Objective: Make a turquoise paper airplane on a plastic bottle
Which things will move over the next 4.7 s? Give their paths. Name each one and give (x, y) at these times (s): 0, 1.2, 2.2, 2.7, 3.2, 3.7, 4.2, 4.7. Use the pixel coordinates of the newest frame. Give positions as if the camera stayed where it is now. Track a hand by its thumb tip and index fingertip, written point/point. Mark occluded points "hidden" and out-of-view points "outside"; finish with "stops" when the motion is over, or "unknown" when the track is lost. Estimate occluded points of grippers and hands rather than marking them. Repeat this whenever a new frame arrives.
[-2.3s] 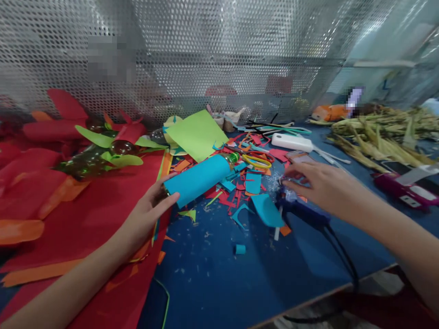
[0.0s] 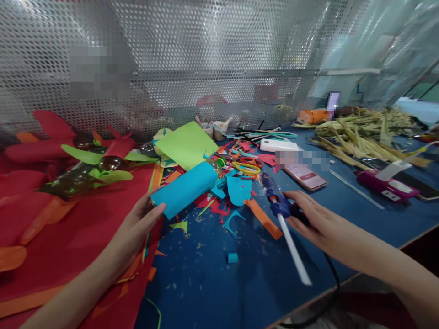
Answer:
dark blue hot glue gun: (278, 199) (195, 263) (204, 246) (197, 261) (204, 247) (224, 246) (275, 204) (261, 197)
right hand: (289, 216)/(278, 201) (210, 269)/(208, 260) (218, 253)/(218, 251) (215, 263)/(211, 259) (218, 252)/(218, 254) (240, 248)/(233, 245) (288, 217)/(284, 202) (232, 177)/(233, 178)

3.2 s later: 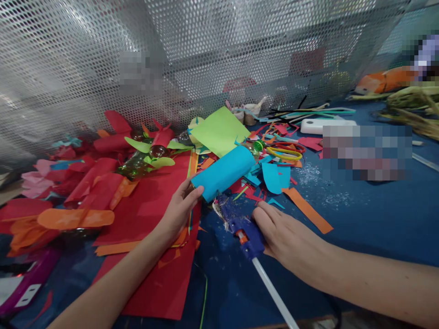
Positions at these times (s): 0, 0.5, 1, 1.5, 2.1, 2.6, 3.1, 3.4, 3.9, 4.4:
turquoise paper wing: (271, 179) (271, 179) (271, 179) (272, 177) (238, 221) (224, 213) (226, 211) (227, 207) stops
dark blue hot glue gun: (241, 228) (264, 230) (323, 193) (312, 182) stops
left hand: (205, 185)/(205, 173) (204, 185)/(204, 173) (205, 182)/(204, 173) (203, 185)/(202, 174) (203, 186)/(204, 174) (203, 187)/(205, 174) (204, 187)/(204, 173) (206, 189)/(204, 174) (214, 196)/(203, 172) (214, 195)/(203, 172)
right hand: (254, 234)/(255, 235) (279, 233)/(272, 230) (339, 208)/(332, 191) (266, 161)/(267, 162) (239, 201)/(231, 205) (224, 195)/(224, 194) (221, 193)/(220, 197) (222, 189)/(220, 193) stops

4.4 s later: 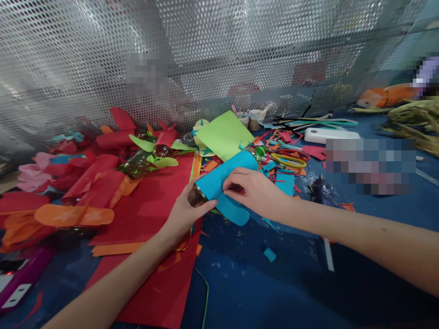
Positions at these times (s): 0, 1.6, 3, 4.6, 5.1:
plastic bottle wrapped in turquoise paper: (227, 175) (225, 169) (231, 211) (242, 198) (235, 211)
turquoise paper wing: (233, 210) (228, 198) (258, 190) hidden hidden
dark blue hot glue gun: (318, 191) (318, 191) (318, 191) (346, 258) (313, 269)
left hand: (220, 199)/(208, 175) (205, 190)/(203, 175) (218, 218)/(237, 214) (254, 214)/(243, 175) (256, 211)/(240, 177)
right hand: (226, 191)/(226, 195) (239, 166)/(240, 179) (282, 171)/(288, 173) (319, 292)/(302, 271) (307, 288)/(304, 277)

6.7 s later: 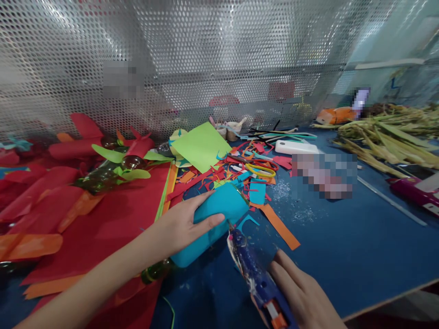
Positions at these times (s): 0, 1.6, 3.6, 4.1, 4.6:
plastic bottle wrapped in turquoise paper: (206, 227) (203, 227) (206, 200) (205, 205) (207, 205)
turquoise paper wing: (257, 192) (257, 192) (257, 192) (258, 172) (270, 156)
dark blue hot glue gun: (259, 281) (276, 273) (299, 218) stops
left hand: (223, 214)/(214, 193) (221, 212)/(213, 193) (198, 216)/(206, 192) (202, 219)/(203, 198) (203, 220)/(203, 200)
right hand: (261, 297)/(254, 277) (274, 297)/(268, 271) (261, 177)/(259, 169) (267, 163)/(263, 163) (270, 146)/(265, 141)

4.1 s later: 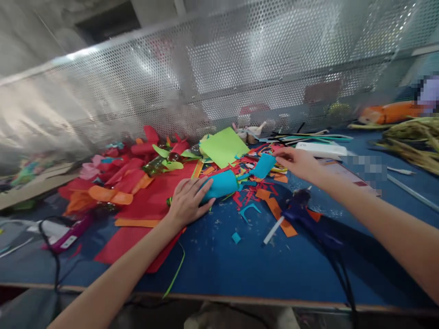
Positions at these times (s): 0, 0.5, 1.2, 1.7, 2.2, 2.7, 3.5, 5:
turquoise paper wing: (264, 165) (277, 152) (255, 192) (235, 206) stops
left hand: (212, 197)/(214, 181) (213, 196)/(214, 182) (221, 193)/(218, 172) (225, 198)/(227, 175) (227, 198)/(226, 174) (226, 198)/(225, 174) (228, 192)/(226, 178) (225, 198)/(223, 170)
right hand: (275, 159)/(271, 159) (278, 143)/(276, 139) (252, 174)/(251, 172) (241, 192)/(242, 192) (242, 192)/(243, 191) (243, 192)/(244, 192) (243, 190)/(251, 187) (247, 176)/(255, 179)

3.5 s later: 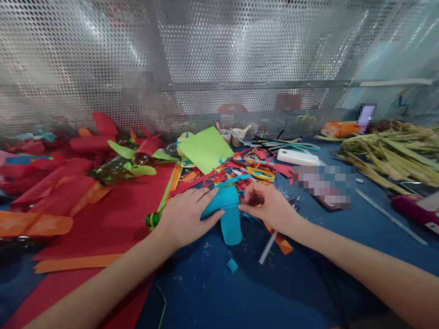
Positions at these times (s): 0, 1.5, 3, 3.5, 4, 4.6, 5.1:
plastic bottle wrapped in turquoise paper: (211, 204) (208, 204) (216, 203) (217, 198) (224, 181) (221, 185) (219, 186)
turquoise paper wing: hidden hidden (227, 229) (227, 228) (230, 218) (224, 218) (227, 227)
turquoise paper wing: (231, 224) (231, 222) (241, 189) (245, 187) hidden hidden hidden
left hand: (222, 211)/(216, 190) (218, 217)/(214, 182) (185, 195)/(205, 187) (192, 197)/(207, 178) (199, 195)/(202, 185) (230, 217)/(228, 210) (232, 219)/(230, 216)
right hand: (239, 208)/(248, 203) (244, 191)/(253, 194) (247, 192)/(240, 188) (251, 180)/(240, 184) (252, 178)/(246, 169) (252, 183)/(243, 174) (251, 183)/(240, 175)

